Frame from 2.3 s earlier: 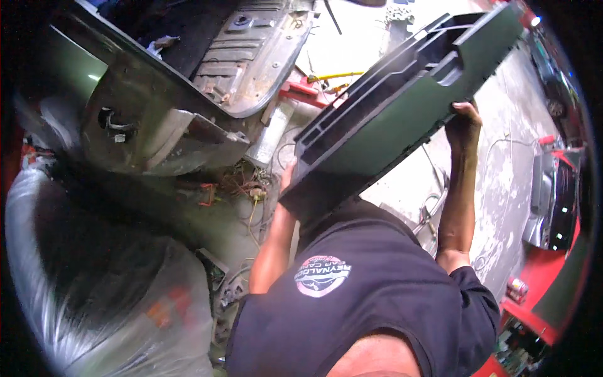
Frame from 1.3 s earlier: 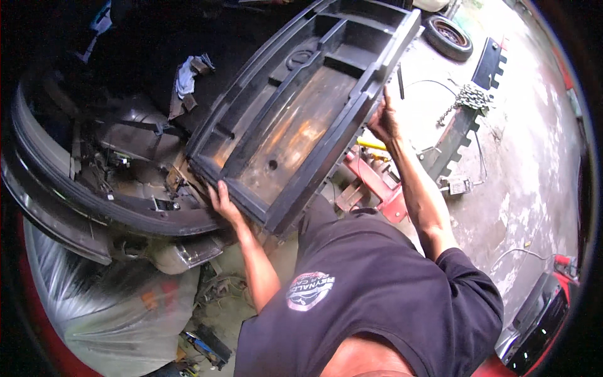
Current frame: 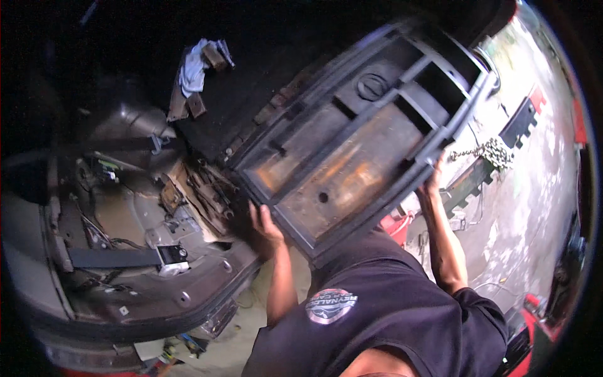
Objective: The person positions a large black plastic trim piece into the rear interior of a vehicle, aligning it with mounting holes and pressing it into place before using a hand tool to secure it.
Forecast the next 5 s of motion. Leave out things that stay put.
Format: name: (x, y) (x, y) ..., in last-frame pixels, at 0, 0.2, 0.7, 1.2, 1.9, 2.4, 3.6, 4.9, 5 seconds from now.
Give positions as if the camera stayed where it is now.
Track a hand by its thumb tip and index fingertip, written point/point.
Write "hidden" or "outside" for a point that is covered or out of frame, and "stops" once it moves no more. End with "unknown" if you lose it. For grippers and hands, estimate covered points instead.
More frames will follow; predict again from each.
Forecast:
black plastic compartment tray: (363, 141) (375, 147) (357, 131) (339, 109) (330, 90) (337, 107) (329, 115) stops
left hand: (260, 206)/(251, 198) (280, 208)/(275, 199) (246, 184)/(238, 177) (224, 189)/(219, 182) (231, 187)/(212, 177) (240, 163)/(233, 159) (260, 177)/(235, 166) (251, 171)/(235, 154) (251, 170)/(233, 153)
right hand: (443, 154)/(425, 148) (460, 169)/(445, 161) (438, 152)/(420, 144) (412, 117)/(395, 115) (380, 95)/(364, 100) (403, 121)/(394, 119) (376, 115)/(391, 113) (365, 141)/(378, 130) (368, 139)/(382, 129)

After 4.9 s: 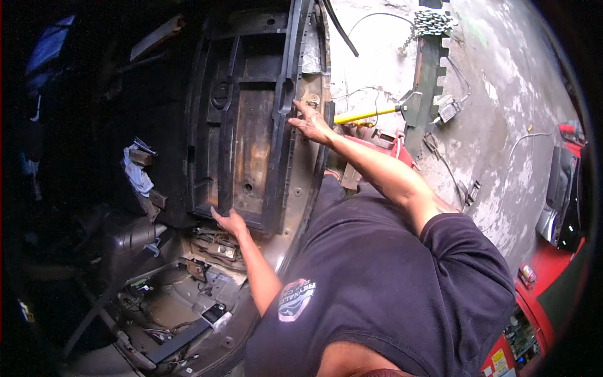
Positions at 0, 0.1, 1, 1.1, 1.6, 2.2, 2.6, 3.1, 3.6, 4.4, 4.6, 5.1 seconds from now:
black plastic compartment tray: (245, 123) (246, 121) (244, 119) (248, 110) (249, 122) (256, 133) (272, 129) (260, 137) (252, 148) (253, 148) (249, 158) (250, 121)
left hand: (230, 210)/(210, 207) (231, 209)/(209, 207) (229, 212)/(217, 209) (230, 206)/(218, 202) (232, 212)/(223, 209) (240, 209)/(229, 206) (267, 211)/(255, 209) (248, 213)/(234, 209) (234, 213)/(224, 208) (230, 211)/(219, 203) (229, 214)/(219, 206) (228, 208)/(218, 208)
right hand: (290, 120)/(296, 100) (290, 117)/(299, 96) (284, 110)/(295, 95) (289, 105)/(301, 89) (289, 108)/(297, 96) (311, 101)/(314, 82) (338, 83)/(334, 78) (336, 96)/(327, 86) (305, 100)/(305, 96) (301, 100)/(311, 90) (298, 104)/(308, 97) (294, 117)/(304, 100)

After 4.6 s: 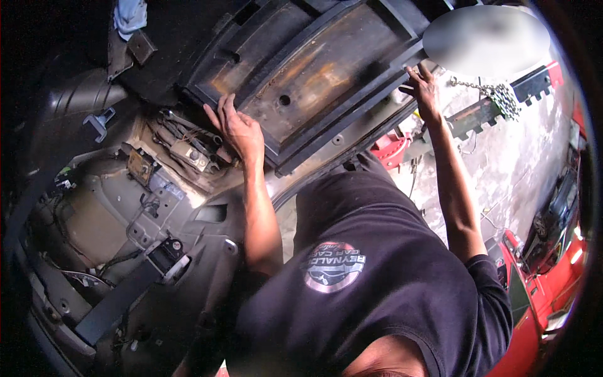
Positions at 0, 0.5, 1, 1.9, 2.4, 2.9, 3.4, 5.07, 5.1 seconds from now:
black plastic compartment tray: (316, 66) (350, 33) (352, 28) (350, 28) (353, 31) (363, 31) (341, 16) outside outside
left hand: (239, 113)/(232, 95) (242, 105)/(227, 97) (242, 100)/(226, 94) (239, 106)/(228, 101) (248, 101)/(231, 98) (249, 110)/(239, 106) (248, 99)/(238, 97) (340, 77)/(302, 51) (339, 79)/(301, 52)
right hand: (407, 65)/(410, 64) (398, 73)/(407, 64) (394, 76)/(407, 57) (389, 79)/(400, 59) (427, 27)/(443, 31) (447, 56)/(442, 51) (428, 19)/(445, 21) (385, 108)/(383, 109) (384, 108)/(382, 108)

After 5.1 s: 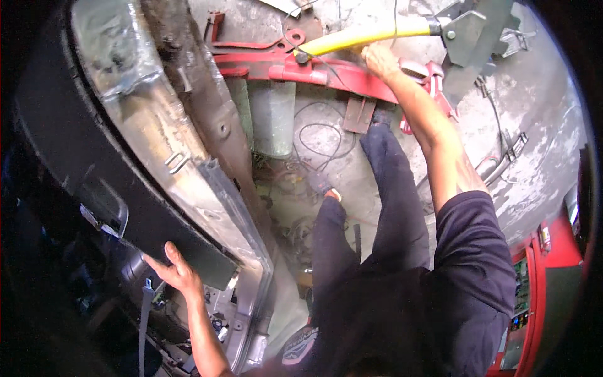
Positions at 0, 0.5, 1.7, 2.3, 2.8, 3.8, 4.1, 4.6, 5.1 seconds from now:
black plastic compartment tray: (99, 203) (125, 163) (121, 179) (150, 138) (148, 141) (150, 223) stops
yellow-handled corded work light: hidden (386, 82) hidden hidden hidden (83, 214) (95, 245) stops
yellow extension cord outlet box: hidden hidden hidden hidden hidden hidden (293, 178) (293, 178) (288, 162)
left hand: (168, 245)/(145, 244) (176, 224)/(151, 215) (195, 226)/(167, 205) (213, 227)/(195, 222) (214, 227)/(192, 217) (417, 219)/(416, 214) (337, 220)/(336, 214) (332, 180)/(334, 174) (329, 209)/(330, 201)
right hand: (368, 55)/(367, 57) (428, 97)/(437, 87) unknown

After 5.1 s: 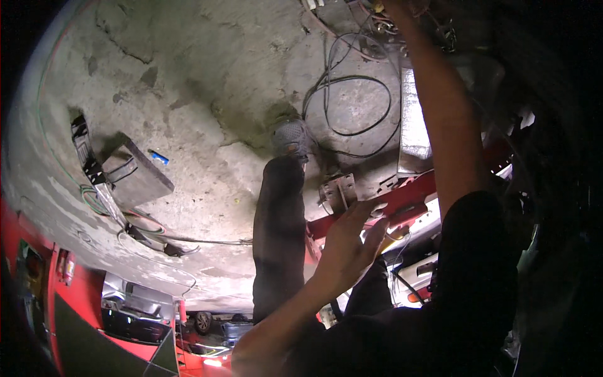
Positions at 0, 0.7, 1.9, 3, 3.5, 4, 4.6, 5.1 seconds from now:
yellow extension cord outlet box: (381, 6) (357, 61) (350, 46) (350, 46) (350, 46) (356, 78) (365, 141) (363, 140)
left hand: (385, 223)/(377, 209) (388, 211)/(385, 202) (338, 177)/(340, 170) (384, 236)/(381, 227) (372, 189)/(370, 182) (343, 154)/(340, 144) (352, 144)/(354, 131) (361, 148)/(343, 125)
right hand: (380, 4)/outside (364, 79)/(371, 59) (359, 154)/(385, 130) (429, 363)/(433, 359) (363, 84)/(375, 76) (356, 88)/(366, 66) (371, 190)/(378, 171) (377, 189)/(378, 177)

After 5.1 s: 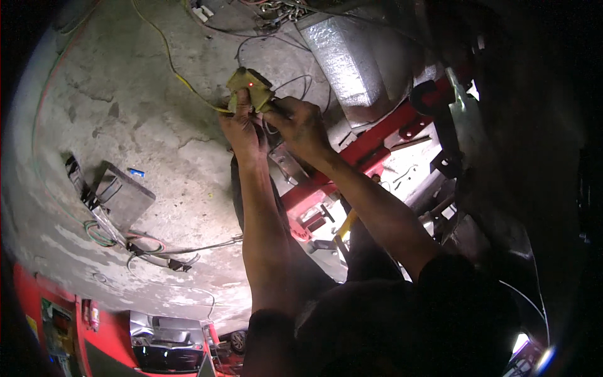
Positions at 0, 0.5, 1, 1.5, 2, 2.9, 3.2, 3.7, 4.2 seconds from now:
yellow-handled corded work light: (519, 329) (519, 329) (519, 329) (519, 329) (519, 329) (512, 261) (513, 258) (535, 270) (555, 279)
yellow extension cord outlet box: (250, 90) (238, 88) (255, 86) (270, 48) (270, 48) hidden hidden hidden hidden
left hand: (244, 94)/(234, 86) (231, 98)/(241, 89) (253, 98)/(241, 91) (242, 106)/(238, 99) (291, 162)/(287, 155) (513, 235)/(507, 239) (509, 229)/(503, 229) (509, 238)/(506, 233) (504, 232)/(508, 221)
right hand: (267, 119)/(274, 113) (261, 113)/(270, 111) (263, 93)/(269, 89) (273, 71)/(286, 50) (344, 269)/(334, 257) (487, 249)/(491, 237) (482, 252)/(493, 242) (501, 261)/(515, 250) (515, 264)/(529, 255)

